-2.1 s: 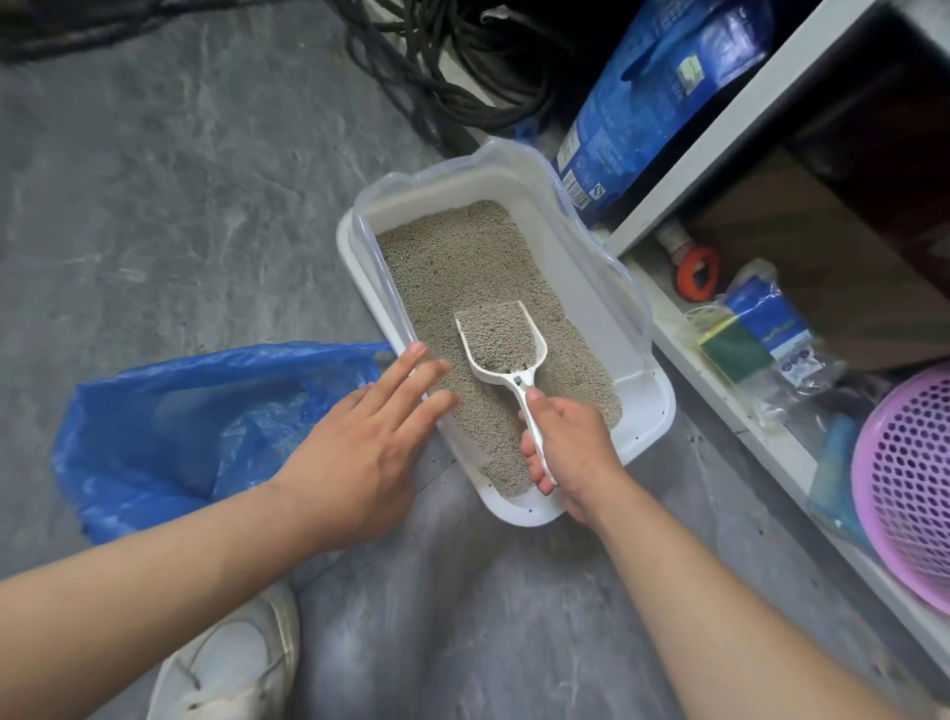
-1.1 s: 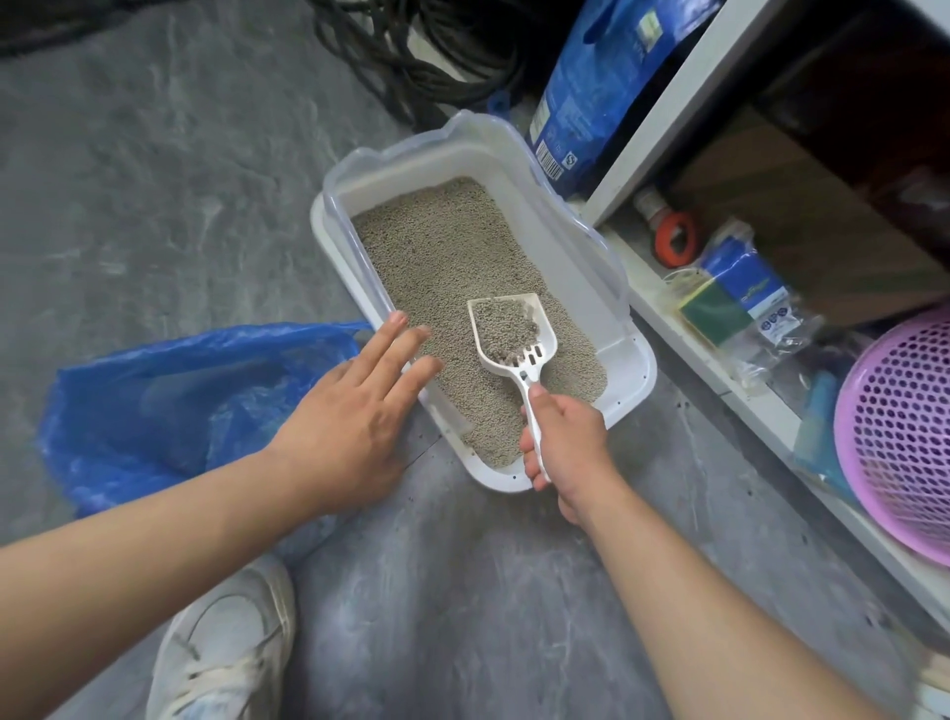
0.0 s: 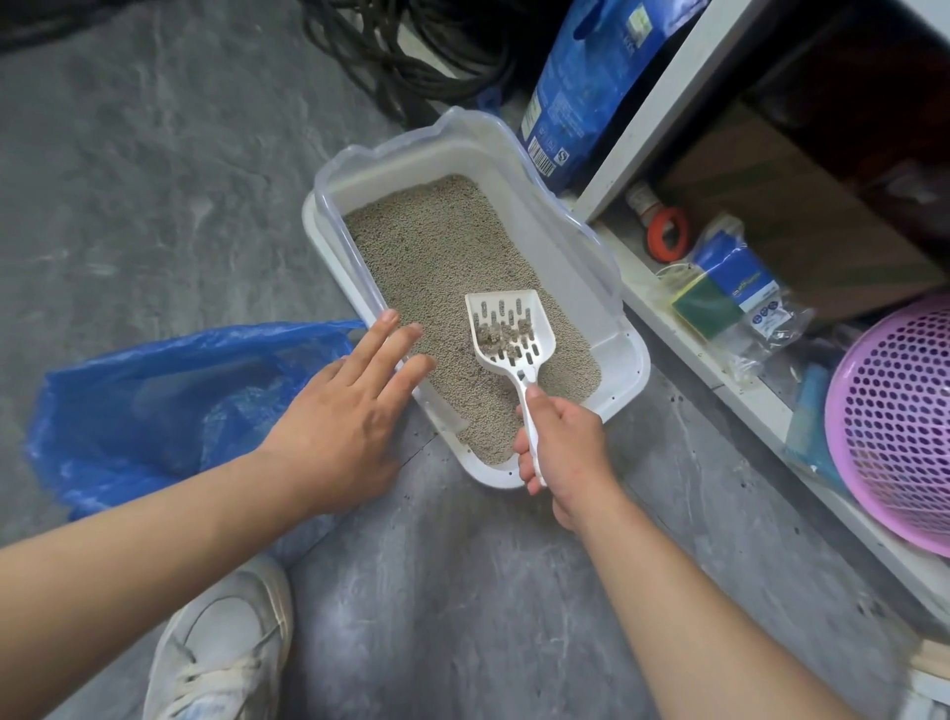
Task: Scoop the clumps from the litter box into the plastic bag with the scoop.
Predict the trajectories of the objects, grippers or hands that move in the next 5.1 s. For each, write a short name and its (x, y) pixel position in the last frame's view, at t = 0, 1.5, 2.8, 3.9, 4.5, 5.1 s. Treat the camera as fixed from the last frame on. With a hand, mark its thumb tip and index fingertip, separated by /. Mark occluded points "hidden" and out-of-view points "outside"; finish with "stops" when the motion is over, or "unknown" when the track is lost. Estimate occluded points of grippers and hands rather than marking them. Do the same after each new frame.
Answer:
white slotted litter scoop: (515, 353) (503, 327) (333, 418) (302, 415) (304, 410) (298, 406)
blue plastic bag: (187, 407) (187, 407) (187, 407) (172, 402) (187, 379) (190, 383)
cat litter clumps: (505, 336) (487, 299) (325, 400) (288, 398) (283, 404) (279, 397)
left hand: (379, 446)/(421, 364) (360, 379)/(369, 286) (171, 335)/(189, 278) (110, 343)/(121, 305) (232, 455)/(220, 401) (259, 473)/(211, 377)
right hand: (532, 387)/(518, 418) (517, 370)/(507, 398) (356, 464)/(354, 481) (328, 458)/(347, 478) (330, 449)/(345, 469) (324, 443)/(345, 448)

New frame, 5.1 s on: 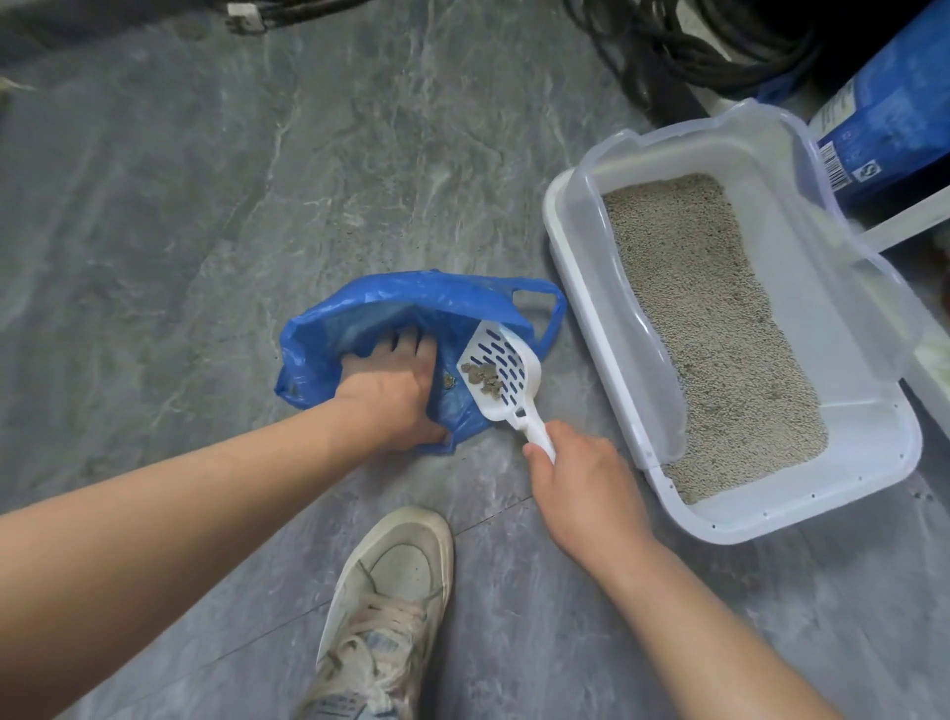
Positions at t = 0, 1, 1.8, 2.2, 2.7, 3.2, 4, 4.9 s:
white slotted litter scoop: (511, 393) (517, 390) (534, 396) (547, 391) (753, 299) (867, 420) (723, 419) (625, 270)
cat litter clumps: (482, 376) (472, 368) (474, 356) stops
left hand: (450, 442)/(426, 341) (451, 437)/(425, 339) (459, 423)/(429, 350) (464, 425)/(431, 346) (563, 350)/(582, 320) (655, 412)/(663, 363) (678, 390)/(664, 312) (654, 395)/(652, 309)
right hand: (530, 438)/(544, 447) (540, 442)/(553, 454) (555, 441)/(568, 458) (566, 451)/(585, 475) (759, 387)/(747, 409) (910, 464)/(925, 481) (765, 450)/(758, 467) (628, 282)/(623, 307)

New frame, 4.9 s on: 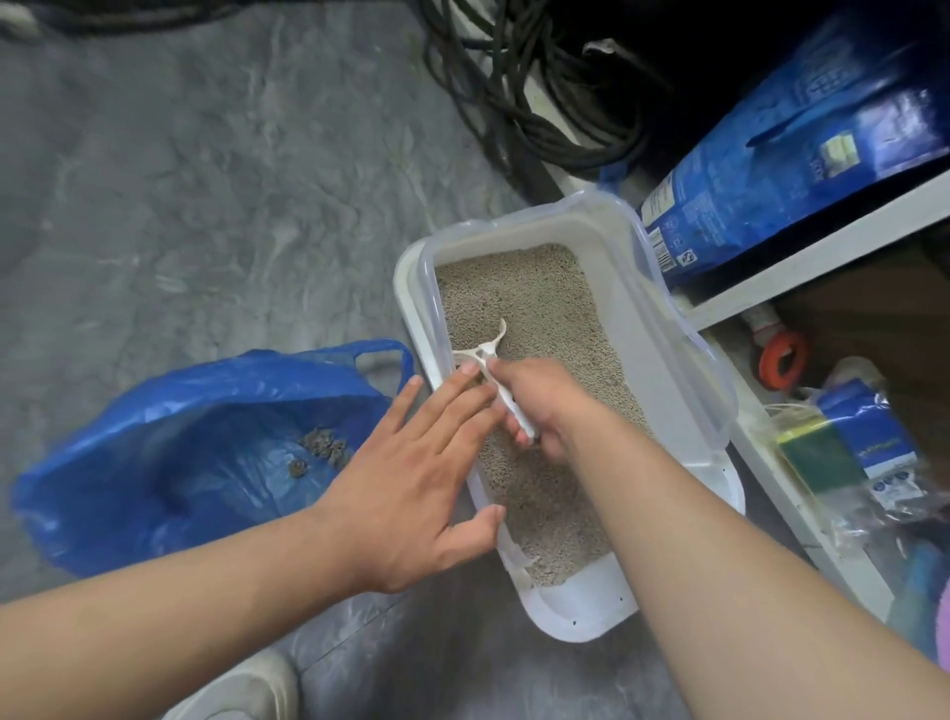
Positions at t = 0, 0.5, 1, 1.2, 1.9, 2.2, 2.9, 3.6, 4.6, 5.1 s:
white slotted litter scoop: (482, 349) (501, 350) (561, 412) (580, 439) (612, 474) (605, 472) (681, 535) (650, 499) (672, 517) (614, 493)
left hand: (504, 507)/(503, 403) (505, 506)/(498, 411) (515, 501)/(502, 419) (514, 501)/(499, 421) (517, 500)/(503, 423) (514, 501)/(501, 422) (513, 500)/(499, 427) (518, 498)/(502, 424) (508, 500)/(489, 427) (500, 505)/(482, 432)
right hand: (487, 361)/(482, 387) (519, 375)/(501, 399) (586, 448)/(567, 469) (598, 477)/(579, 502) (632, 515)/(610, 543) (625, 514)/(605, 544) (701, 558)/(686, 585) (671, 520)/(652, 547) (723, 529)/(714, 569) (671, 499)/(671, 527)

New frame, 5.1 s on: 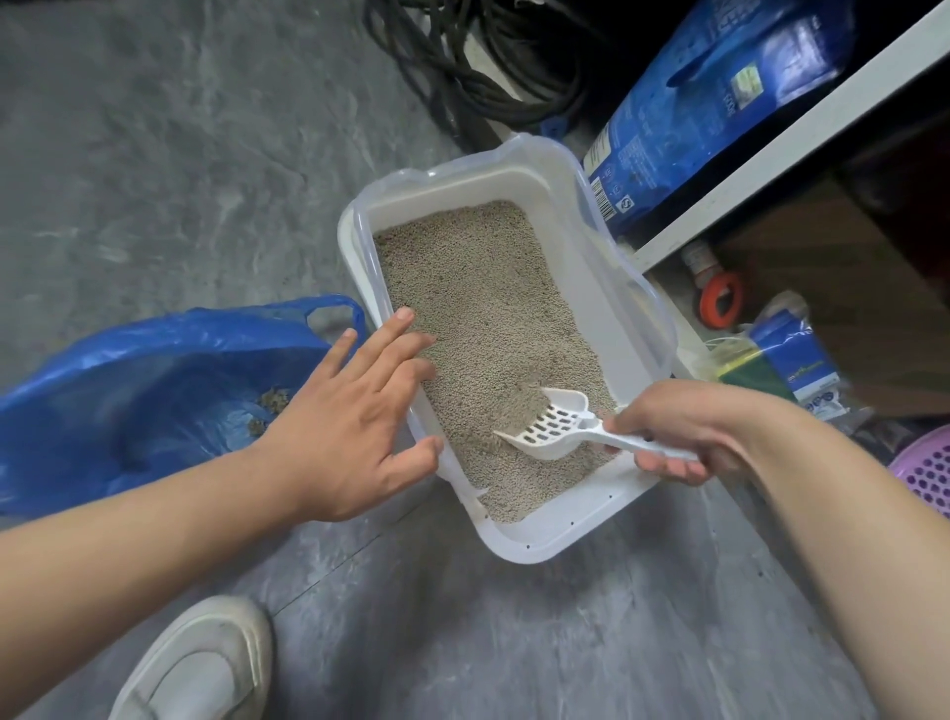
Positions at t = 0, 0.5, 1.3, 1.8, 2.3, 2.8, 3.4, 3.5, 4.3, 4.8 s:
white slotted litter scoop: (563, 428) (539, 453) (449, 315) (424, 290) (435, 277) (524, 339) (529, 363) (530, 363) (543, 382) (553, 390)
right hand: (613, 427)/(615, 454) (586, 464)/(587, 493) (475, 327)/(469, 352) (441, 297)/(435, 329) (463, 306)/(450, 338) (547, 370)/(532, 399) (551, 402)/(529, 432) (551, 402)/(529, 432) (566, 418)/(543, 446) (579, 428)/(554, 456)

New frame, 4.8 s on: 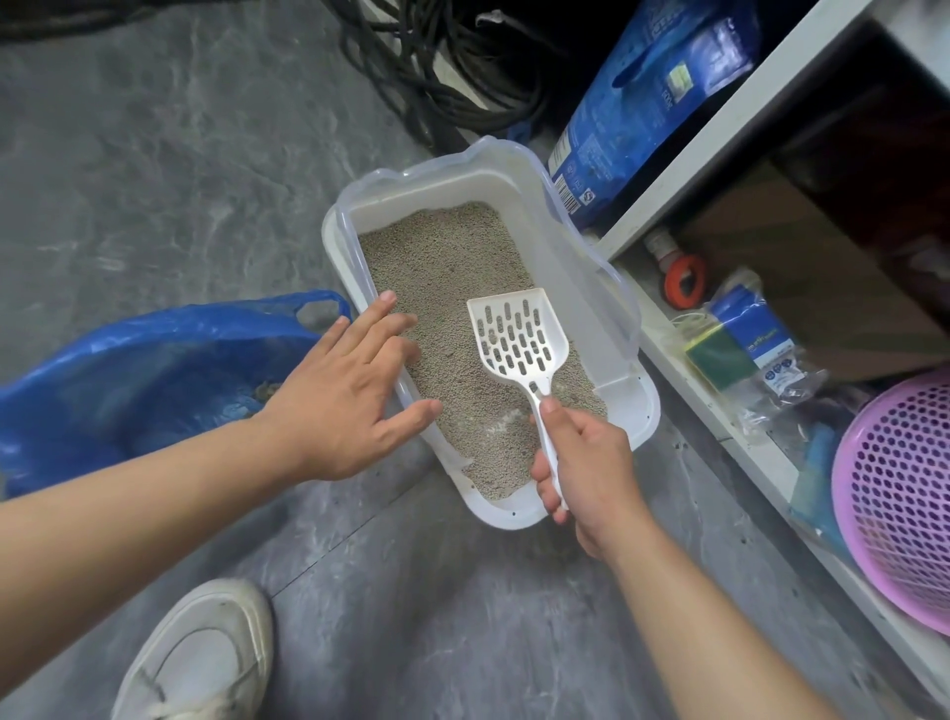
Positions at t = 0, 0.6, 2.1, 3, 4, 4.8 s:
white slotted litter scoop: (525, 361) (331, 391) (234, 415) (575, 405) (428, 316) (505, 337)
blue plastic bag: (156, 386) (156, 386) (164, 413) (148, 377) stops
left hand: (440, 395)/(416, 356) (172, 369)/(188, 275) (135, 360)/(133, 293) (405, 404)/(453, 331) (358, 427)/(422, 366) (371, 428)/(428, 371)
right hand: (551, 393)/(531, 421) (370, 472)/(365, 471) (287, 465)/(290, 452) (609, 425)/(611, 447) (438, 351)/(429, 352) (526, 395)/(521, 403)

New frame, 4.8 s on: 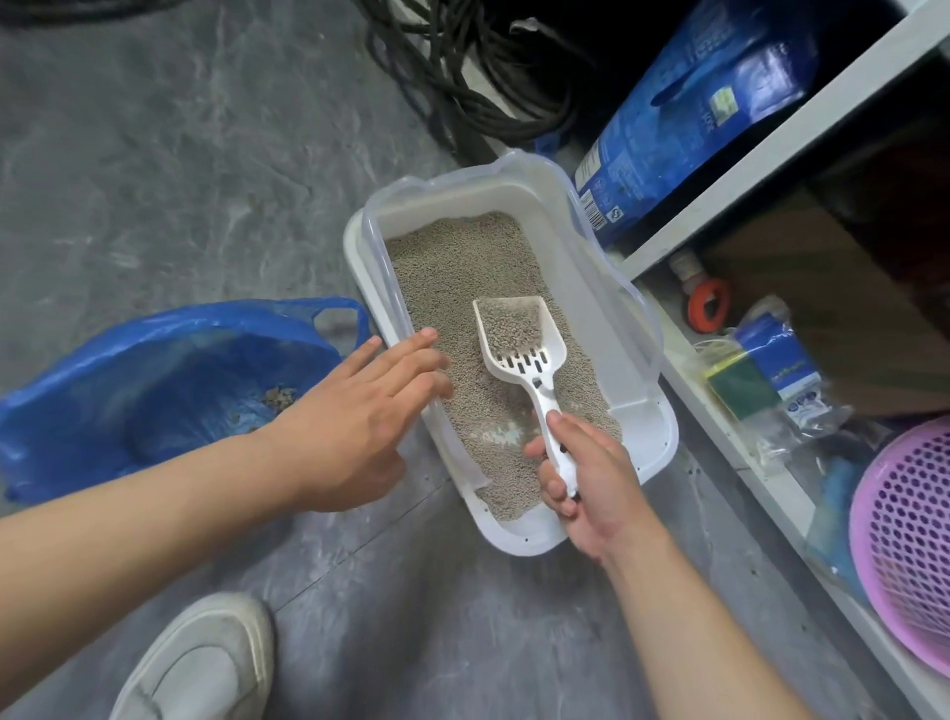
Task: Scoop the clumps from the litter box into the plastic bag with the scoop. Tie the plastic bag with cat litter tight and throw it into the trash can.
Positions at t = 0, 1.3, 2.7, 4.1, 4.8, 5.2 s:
white slotted litter scoop: (527, 359) (513, 353) (508, 405) stops
left hand: (385, 448)/(447, 391) (387, 446)/(448, 388) (148, 403)/(165, 311) unknown
right hand: (545, 419)/(538, 426) (537, 425)/(531, 409) (442, 321)/(459, 293) unknown

